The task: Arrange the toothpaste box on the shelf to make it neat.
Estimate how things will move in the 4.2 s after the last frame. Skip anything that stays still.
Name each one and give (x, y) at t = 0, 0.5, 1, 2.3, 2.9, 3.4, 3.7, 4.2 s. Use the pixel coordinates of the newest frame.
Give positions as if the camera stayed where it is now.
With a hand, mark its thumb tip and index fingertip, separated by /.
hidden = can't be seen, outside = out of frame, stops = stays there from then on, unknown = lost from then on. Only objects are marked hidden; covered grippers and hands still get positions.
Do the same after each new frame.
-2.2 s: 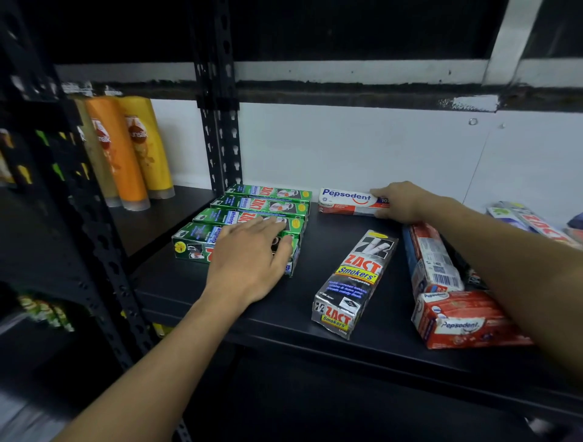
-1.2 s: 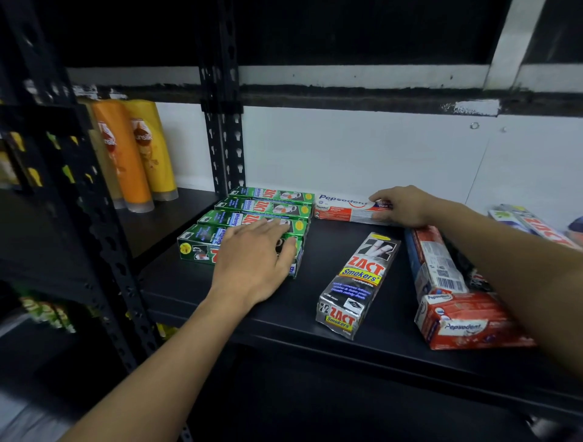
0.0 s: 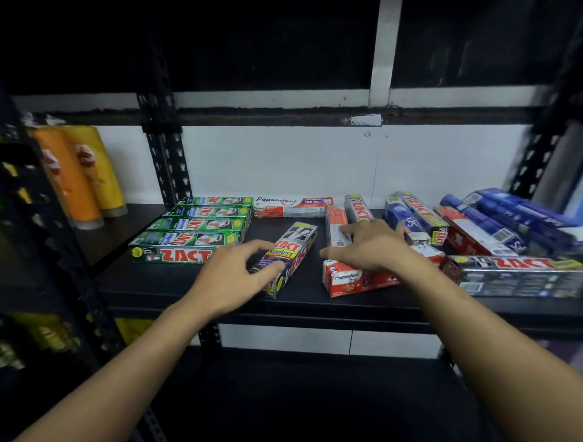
white and red Pepsodent toothpaste box: (378, 276) (378, 276) (378, 276) (404, 208) (311, 202) (283, 243) (284, 244) (291, 232)
Pepsodent box with light blue side: (337, 230) (370, 210) (427, 211) hidden (415, 213) stops
silver Zact Smokers toothpaste box: (288, 253) (303, 247) (318, 243) (327, 265) (355, 271) stops
left hand: (284, 264)/(277, 246) (299, 268)/(295, 239) (318, 264)/(304, 236) (297, 278)/(301, 254) (245, 221)/(241, 217) (235, 229)/(228, 225) (234, 230)/(228, 230) (231, 231)/(228, 228)
right hand: (319, 245)/(342, 236) (398, 195)/(390, 210) (435, 222)/(439, 203) (396, 199)/(390, 169) (296, 190)/(294, 164) (282, 237)/(278, 219) (316, 251)/(311, 235) (315, 233)/(315, 218)

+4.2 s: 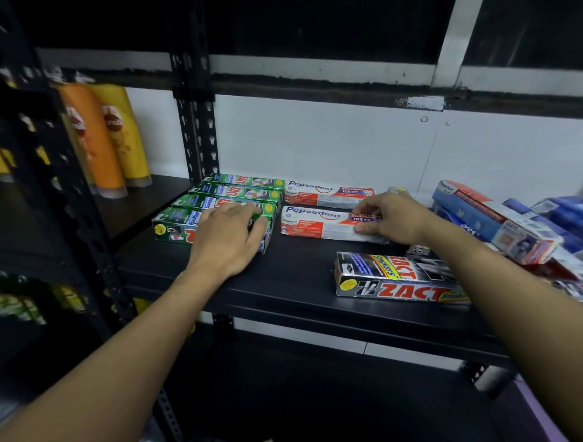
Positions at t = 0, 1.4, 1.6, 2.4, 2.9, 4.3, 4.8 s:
white and red Pepsodent toothpaste box: (332, 225) (328, 204) stops
Pepsodent box with light blue side: (494, 221) (494, 221) (491, 217) (359, 227) (336, 244) (332, 245) (329, 227)
right hand: (355, 228)/(355, 211) (423, 201)/(429, 183) (467, 211)/(483, 192) (364, 234)/(349, 200) (373, 252)/(358, 229) (346, 247)/(342, 226) (341, 227)/(336, 211)

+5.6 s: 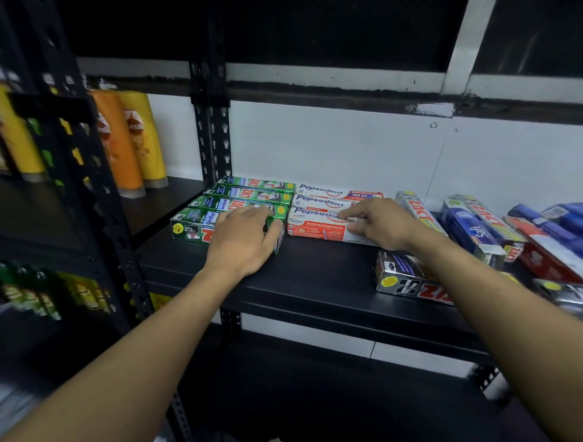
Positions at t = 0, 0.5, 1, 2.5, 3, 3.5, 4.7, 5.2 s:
white and red Pepsodent toothpaste box: (545, 251) (545, 251) (545, 251) (545, 251) (543, 251) (544, 250) (432, 250) (376, 269)
silver Zact Smokers toothpaste box: (428, 281) (428, 281) (428, 281) (436, 205) (455, 211) stops
left hand: (277, 219)/(270, 215) (277, 218)/(270, 214) (275, 218)/(268, 217) (427, 281)/(421, 260) (421, 281)/(418, 263) (422, 281)/(418, 264) (400, 224)/(370, 176) (341, 269)/(334, 252)
right hand: (349, 224)/(340, 211) (358, 240)/(363, 213) (379, 232)/(379, 208) (454, 207)/(461, 199) (560, 257)/(575, 242) (560, 269)/(577, 249) (518, 246)/(507, 230) (428, 290)/(428, 257)

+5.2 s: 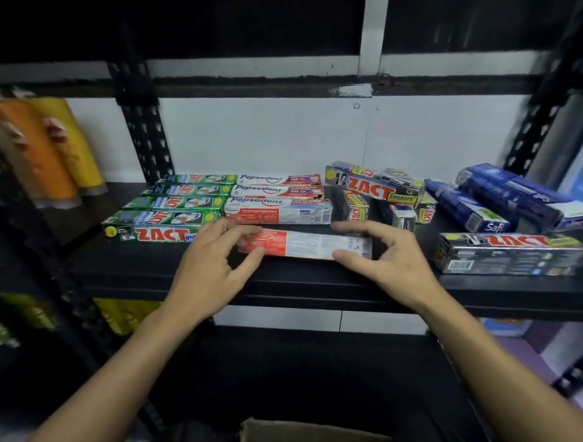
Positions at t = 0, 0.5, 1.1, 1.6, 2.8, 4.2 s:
white and red Pepsodent toothpaste box: (305, 244) (300, 247) (287, 236) (278, 227) stops
left hand: (261, 247)/(259, 234) (264, 260)/(251, 222) (201, 202)/(185, 185) (219, 227)/(209, 208) (222, 227)/(224, 216) (220, 230)/(222, 216)
right hand: (339, 255)/(336, 226) (336, 251)/(347, 227) (316, 246)/(334, 217) (304, 237)/(324, 205) (308, 239)/(327, 208) (313, 238)/(332, 213)

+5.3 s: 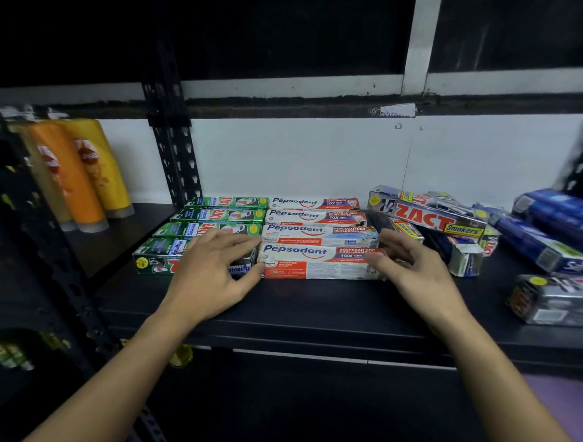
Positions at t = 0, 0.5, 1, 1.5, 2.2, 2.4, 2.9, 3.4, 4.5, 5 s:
silver Zact Smokers toothpaste box: (426, 213) (426, 213) (426, 213) (426, 213) (429, 211) (433, 209) (430, 230) stops
silver Zact Smokers toothpaste box: (551, 299) (551, 299) (551, 299) (551, 299) (551, 299) (551, 299) (551, 299) (551, 299) (551, 299) outside
blue Safi toothpaste box: (455, 252) (455, 252) (455, 252) (455, 252) (455, 252) (455, 252) (455, 252) (458, 228) outside outside
left hand: (263, 263)/(261, 238) (271, 265)/(262, 219) (271, 264)/(263, 217) (336, 289)/(324, 232) (449, 263)/(430, 217) (447, 264)/(423, 218) (444, 267)/(427, 219) (444, 256)/(433, 227) (572, 272)/(535, 246) (573, 308)/(569, 285)
right hand: (365, 256)/(378, 229) (363, 255)/(380, 221) (368, 260)/(371, 230) (447, 259)/(455, 213) (463, 232)/(468, 203) (459, 229)/(469, 205) (447, 257)/(459, 210) (465, 258)/(460, 221) outside outside

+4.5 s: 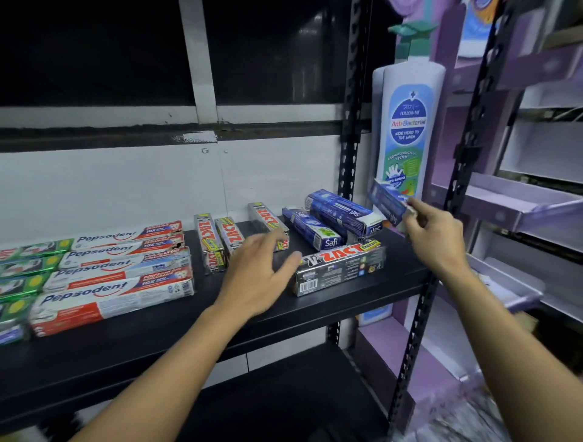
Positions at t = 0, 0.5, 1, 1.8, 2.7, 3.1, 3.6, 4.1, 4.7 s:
silver Zact Smokers toothpaste box: (231, 236) (231, 236) (231, 236) (231, 236) (221, 239) (245, 244) (240, 246) (231, 246) (231, 246)
silver Zact Smokers toothpaste box: (210, 242) (210, 242) (210, 242) (210, 242) (210, 242) (210, 242) (210, 242) (207, 229) (224, 210)
silver Zact Smokers toothpaste box: (268, 223) (268, 223) (268, 223) (261, 226) (291, 238) stops
silver Zact Smokers toothpaste box: (338, 266) (327, 268) (268, 289) stops
blue Safi toothpaste box: (392, 202) (388, 229) (392, 240) stops
left hand: (299, 252)/(288, 238) (306, 276)/(306, 260) (249, 307)/(248, 283) (158, 272)/(156, 260) (159, 274)/(154, 271) stops
right hand: (411, 211)/(408, 199) (388, 247)/(393, 230) (316, 272)/(312, 261) (265, 231)/(267, 233) (225, 253)/(224, 252) (270, 240)/(260, 228) (241, 231)/(243, 229) (219, 223)/(226, 220) (261, 206)/(248, 195)

